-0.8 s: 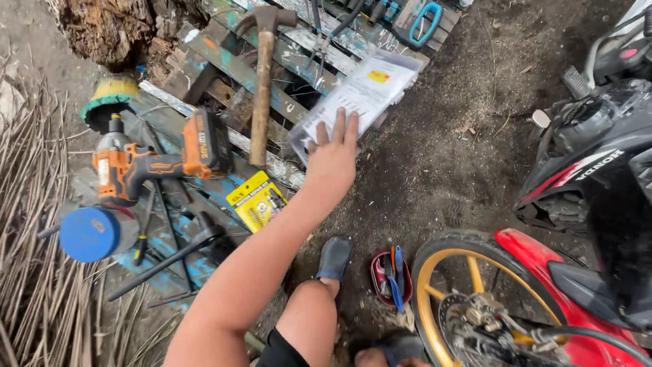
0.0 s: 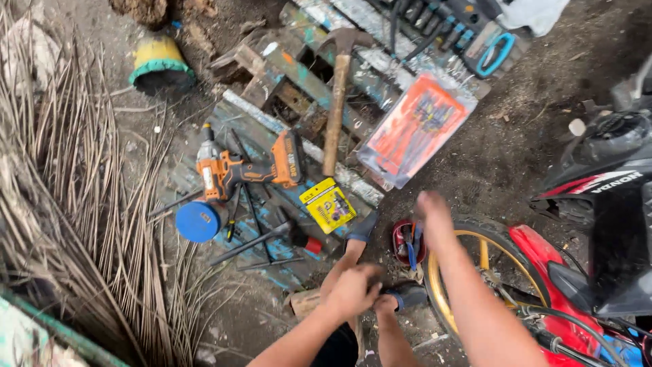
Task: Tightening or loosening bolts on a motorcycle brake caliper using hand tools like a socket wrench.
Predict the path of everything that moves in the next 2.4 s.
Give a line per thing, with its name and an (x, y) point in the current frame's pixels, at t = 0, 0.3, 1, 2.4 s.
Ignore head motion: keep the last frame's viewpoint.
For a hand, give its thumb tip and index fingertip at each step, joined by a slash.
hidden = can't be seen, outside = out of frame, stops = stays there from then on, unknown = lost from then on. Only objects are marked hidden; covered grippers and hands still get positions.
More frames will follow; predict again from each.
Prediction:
left hand: (373, 288)/(380, 275) (346, 287)/(349, 276) (294, 238)/(281, 220) (287, 157)/(285, 161)
right hand: (426, 197)/(422, 194) (431, 147)/(437, 146) (397, 260)/(407, 257) (407, 307)/(413, 303)

